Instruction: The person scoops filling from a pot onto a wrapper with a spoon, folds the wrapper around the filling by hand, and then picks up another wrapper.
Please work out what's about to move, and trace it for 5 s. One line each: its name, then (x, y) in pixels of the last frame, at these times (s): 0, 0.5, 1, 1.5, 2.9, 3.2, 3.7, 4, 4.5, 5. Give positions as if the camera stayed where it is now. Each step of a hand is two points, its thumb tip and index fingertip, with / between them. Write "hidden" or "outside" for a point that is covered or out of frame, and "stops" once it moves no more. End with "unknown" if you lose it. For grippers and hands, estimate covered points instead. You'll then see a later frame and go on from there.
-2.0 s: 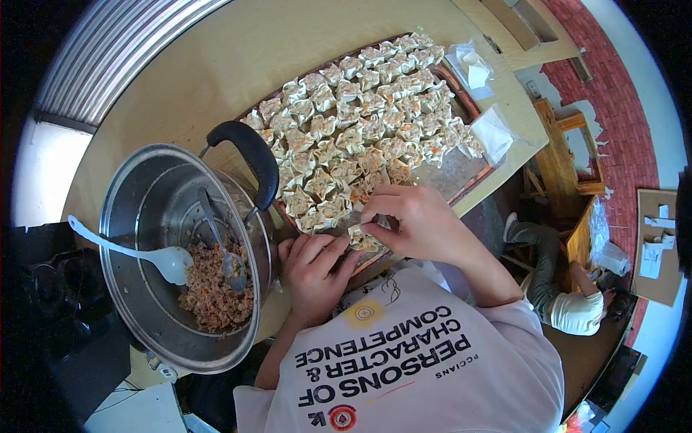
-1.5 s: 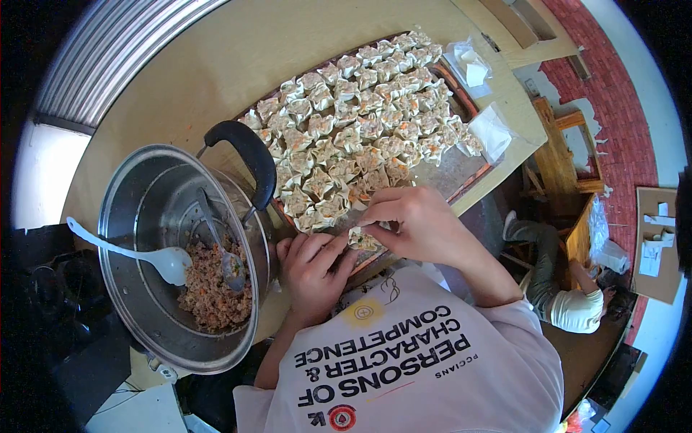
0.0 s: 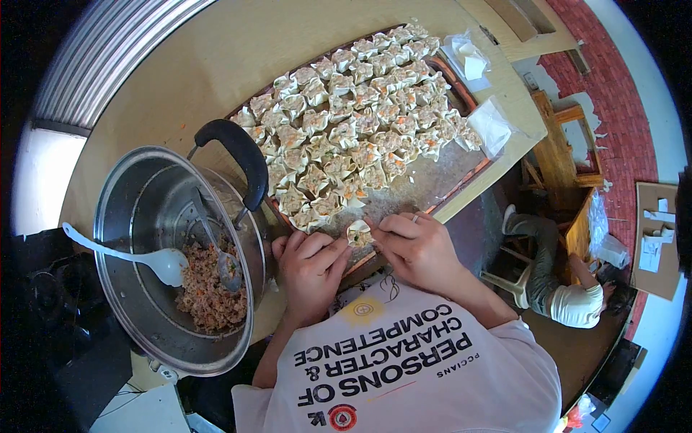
open-top dumpling: (360, 233) (364, 229) (367, 231) (371, 234) (369, 231) (369, 232) (370, 231) (370, 228) (380, 220) (353, 237)
left hand: (349, 251)/(345, 244) (346, 251)/(345, 221) (349, 248)/(345, 223) (357, 249)/(357, 226) (355, 247)/(352, 217) (355, 244)/(352, 215) (356, 246)/(350, 215) (333, 270)/(336, 244) (323, 273)/(331, 254) (333, 256)/(330, 236)
right hand: (380, 243)/(370, 231) (384, 239)/(385, 214) (387, 230)/(372, 208) (386, 238)/(374, 216) (383, 246)/(380, 232) (384, 245)/(381, 230) (382, 247)/(381, 225) (376, 244)/(380, 213) (379, 239)/(389, 216) (370, 253)/(368, 229)

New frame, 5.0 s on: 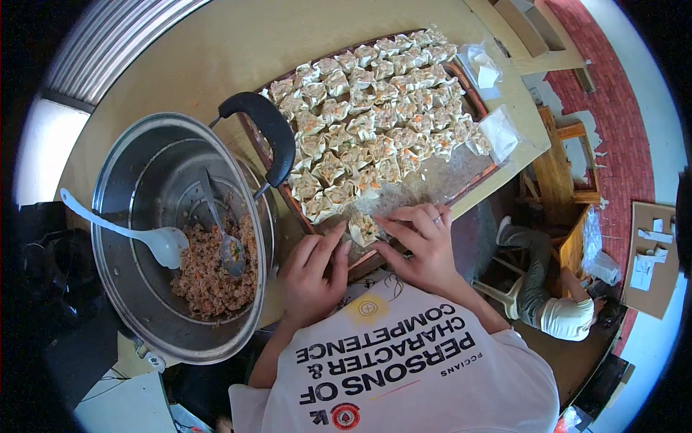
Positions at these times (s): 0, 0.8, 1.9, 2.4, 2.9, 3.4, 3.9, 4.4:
metal spoon: (223, 233) (223, 233) (223, 233) (223, 233) (223, 233) (223, 233) (225, 238) (184, 245)
left hand: (342, 247)/(342, 225) (351, 234)/(349, 227) (352, 238)/(355, 215) (353, 238)/(354, 220) (355, 244)/(355, 222) (356, 242)/(353, 216) (360, 246)/(357, 220) (360, 245)/(358, 220)
right hand: (378, 246)/(379, 221) (378, 242)/(373, 223) (391, 235)/(377, 212) (387, 231)/(380, 219) (383, 241)/(390, 224) (403, 235)/(405, 213) (207, 205)/(201, 206) (189, 205)/(187, 199)

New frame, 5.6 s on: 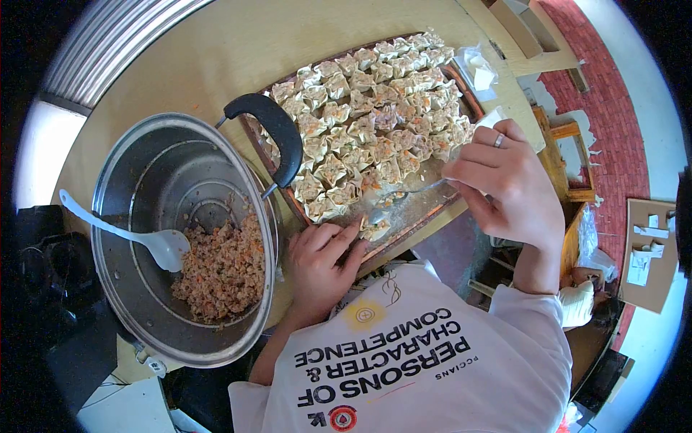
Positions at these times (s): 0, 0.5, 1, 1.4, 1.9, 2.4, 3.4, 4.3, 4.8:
metal spoon: (409, 193) (407, 198) (408, 203) (403, 216) (405, 210) (406, 209) (227, 296) (234, 317) (234, 317)
right hand: (462, 185)/(453, 176) (458, 191)/(451, 184) (462, 207)/(453, 195) (456, 230)/(443, 212) (458, 230)/(446, 209) (460, 228)/(447, 209) (273, 334)/(269, 307) (430, 215)/(422, 200) (389, 222)/(382, 212)

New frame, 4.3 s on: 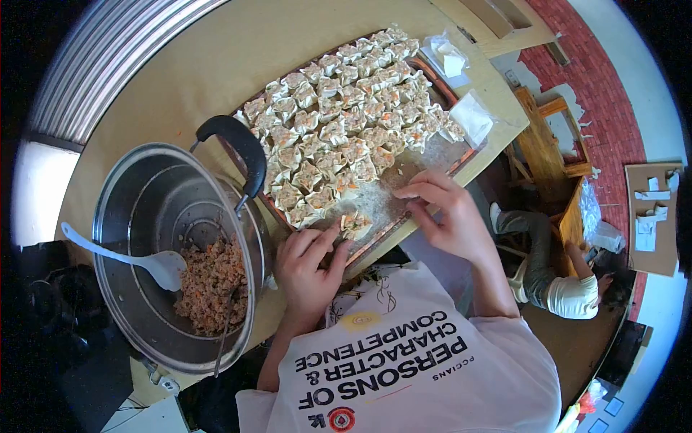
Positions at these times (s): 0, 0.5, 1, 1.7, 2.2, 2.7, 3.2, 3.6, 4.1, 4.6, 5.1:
open-top dumpling: (355, 225) (353, 226) (353, 225) (342, 233) (318, 239) stops
left hand: (347, 245)/(338, 226) (343, 244)/(334, 229) (342, 247)/(336, 225) (330, 274)/(332, 266) (323, 274)/(321, 263) (323, 274)/(322, 259) (329, 274)/(324, 255) (329, 272)/(326, 256) stops
right hand: (411, 207)/(400, 194) (372, 220)/(362, 211) (379, 228)/(369, 203) (350, 249)/(344, 218) (327, 253)/(316, 222) (330, 253)/(324, 220) (498, 144)/(502, 140) (497, 140)/(498, 136) (492, 139)/(490, 136) (479, 148)/(483, 134) (474, 143)/(479, 125)

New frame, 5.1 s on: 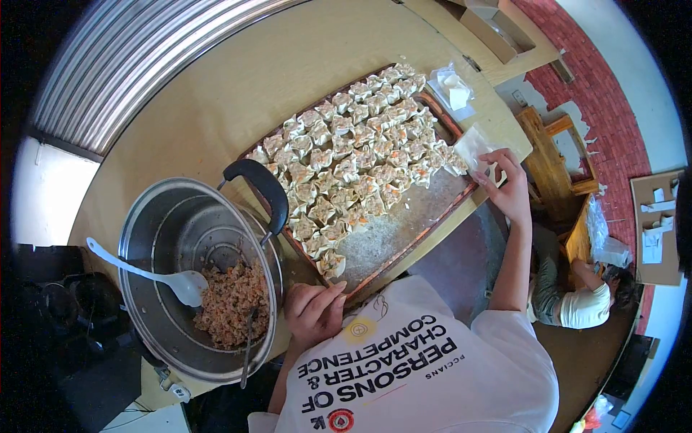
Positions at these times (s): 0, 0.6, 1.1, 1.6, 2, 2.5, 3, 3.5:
right hand: (476, 175)/(481, 158) (480, 177)/(487, 161) (482, 179)/(486, 161) (484, 175)/(486, 165) (486, 178)/(486, 170) (486, 176)/(486, 169) (492, 168)/(493, 162) (488, 172)/(491, 166)

